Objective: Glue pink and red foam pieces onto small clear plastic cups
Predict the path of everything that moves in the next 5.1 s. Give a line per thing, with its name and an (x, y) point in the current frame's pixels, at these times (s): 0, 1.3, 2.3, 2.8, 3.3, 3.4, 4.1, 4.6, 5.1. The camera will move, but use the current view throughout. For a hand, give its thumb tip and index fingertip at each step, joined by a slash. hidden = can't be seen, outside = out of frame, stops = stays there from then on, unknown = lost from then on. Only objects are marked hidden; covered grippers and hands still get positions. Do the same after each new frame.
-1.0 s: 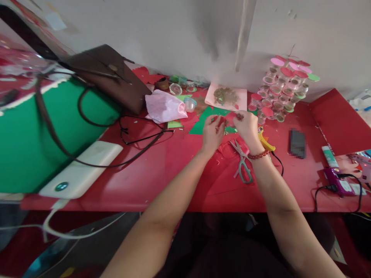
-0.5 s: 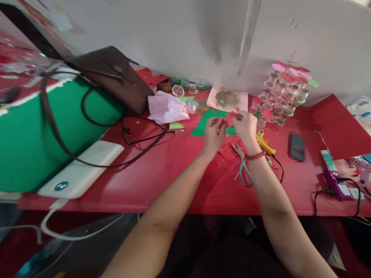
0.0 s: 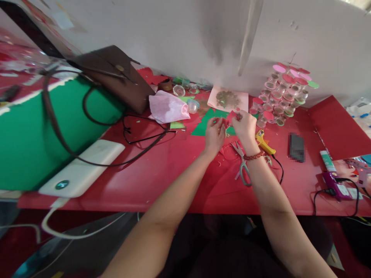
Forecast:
round red foam piece on a clear plastic rim: (224, 123) (223, 124) (222, 120) (214, 114) (231, 128) (231, 128) (223, 123) (223, 125) (226, 124)
small red foam square: (231, 117) (239, 123) (231, 131) stops
left hand: (223, 122)/(224, 120) (217, 118)/(218, 114) (224, 127)/(222, 113) (221, 120)/(214, 105) (234, 137)/(233, 120) (234, 137)/(233, 121) (224, 132)/(221, 118) (224, 133)/(222, 120) (232, 132)/(226, 118)
right hand: (236, 118)/(232, 117) (242, 127)/(242, 120) (233, 134)/(231, 117) (241, 132)/(237, 132) (235, 133)/(235, 131) (236, 133)/(235, 133) (235, 137)/(231, 119) (236, 139)/(231, 119) (247, 131)/(244, 133)

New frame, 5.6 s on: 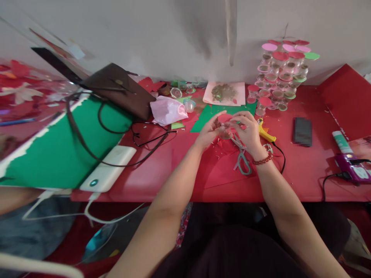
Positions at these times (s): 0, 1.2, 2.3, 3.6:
round red foam piece on a clear plastic rim: (225, 118) (224, 109) (219, 120) (209, 116)
left hand: (227, 127)/(226, 112) (224, 118)/(219, 102) (225, 122)/(222, 116) (211, 117)/(211, 118)
right hand: (231, 121)/(228, 122) (230, 122)/(232, 122) (229, 129)/(218, 118) (231, 122)/(232, 122)

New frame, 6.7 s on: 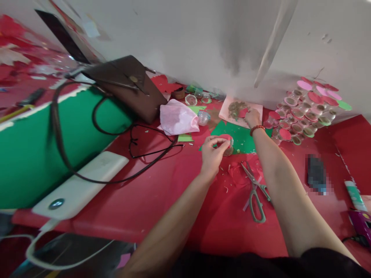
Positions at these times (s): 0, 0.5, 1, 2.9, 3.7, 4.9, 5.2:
round red foam piece on a clear plastic rim: (225, 140) (225, 139) (227, 139) hidden (252, 150) (234, 138) (227, 134)
small red foam square: hidden (247, 112) (248, 125) (244, 131) hidden hidden (242, 145)

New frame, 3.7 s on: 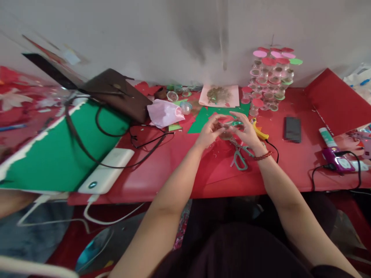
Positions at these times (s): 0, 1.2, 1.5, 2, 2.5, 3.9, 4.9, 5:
round red foam piece on a clear plastic rim: (226, 120) (214, 116) (207, 114) (199, 113) (205, 111) (226, 125) stops
grey-handled scissors: (238, 151) (238, 151) (241, 150) (231, 115) (232, 119) stops
yellow hot glue gun: (259, 131) (259, 131) (259, 131) (259, 131) (254, 129) (261, 118) (257, 119) (257, 119)
left hand: (227, 128)/(225, 118) (221, 121)/(210, 111) (215, 115)/(203, 109) (208, 112)/(195, 110) (214, 114)/(202, 108) (237, 136)/(223, 111) (230, 131)/(224, 117) (231, 130)/(223, 116)
right hand: (229, 127)/(228, 114) (237, 156)/(241, 148) (242, 157)/(245, 148) (226, 124)/(229, 122) (261, 137)/(259, 133) (250, 121)/(254, 123) (246, 126)/(251, 127) (246, 126)/(251, 127)

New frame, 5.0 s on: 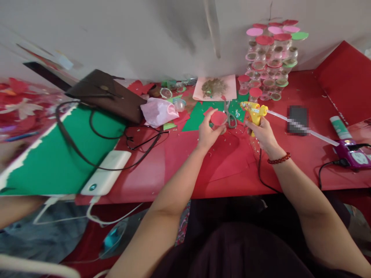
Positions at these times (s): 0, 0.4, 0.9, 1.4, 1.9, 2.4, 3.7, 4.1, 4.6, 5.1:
round red foam piece on a clear plastic rim: (219, 118) (219, 118) (218, 119) (222, 120) stops
yellow hot glue gun: (255, 111) (258, 113) (257, 113) (259, 117) hidden hidden (257, 120) stops
left hand: (227, 125)/(218, 110) (225, 126)/(217, 111) (224, 125)/(218, 111) (227, 128)/(221, 112) (228, 129)/(221, 113) (232, 129)/(225, 113) (228, 128)/(227, 126) (231, 127)/(223, 125) (228, 126)/(226, 122) (222, 126)/(226, 116)

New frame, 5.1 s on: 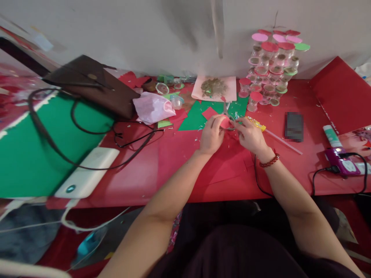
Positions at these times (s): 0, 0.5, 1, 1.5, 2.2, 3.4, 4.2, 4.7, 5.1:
round red foam piece on a clear plastic rim: (224, 122) (223, 121) (219, 119) (222, 122) (221, 120) (220, 121) (214, 122) (220, 124) (225, 127)
yellow hot glue gun: (258, 124) (258, 124) (253, 128) (254, 127) (264, 101) (259, 115) (245, 121) (242, 123) (238, 121)
left hand: (221, 128)/(227, 118) (222, 127)/(223, 114) (225, 126)/(219, 117) (227, 129)/(223, 121) (224, 122)/(223, 123) (226, 122)/(220, 124) (218, 119)/(214, 123) (223, 124)/(220, 126) (227, 126)/(225, 128)
right hand: (240, 132)/(228, 122) (239, 133)/(227, 118) (257, 121)/(255, 124) (250, 134)/(256, 134) (257, 114)/(261, 113) (249, 123)/(253, 123) (240, 130)/(243, 128) (242, 132)/(246, 130) (233, 131)/(229, 131)

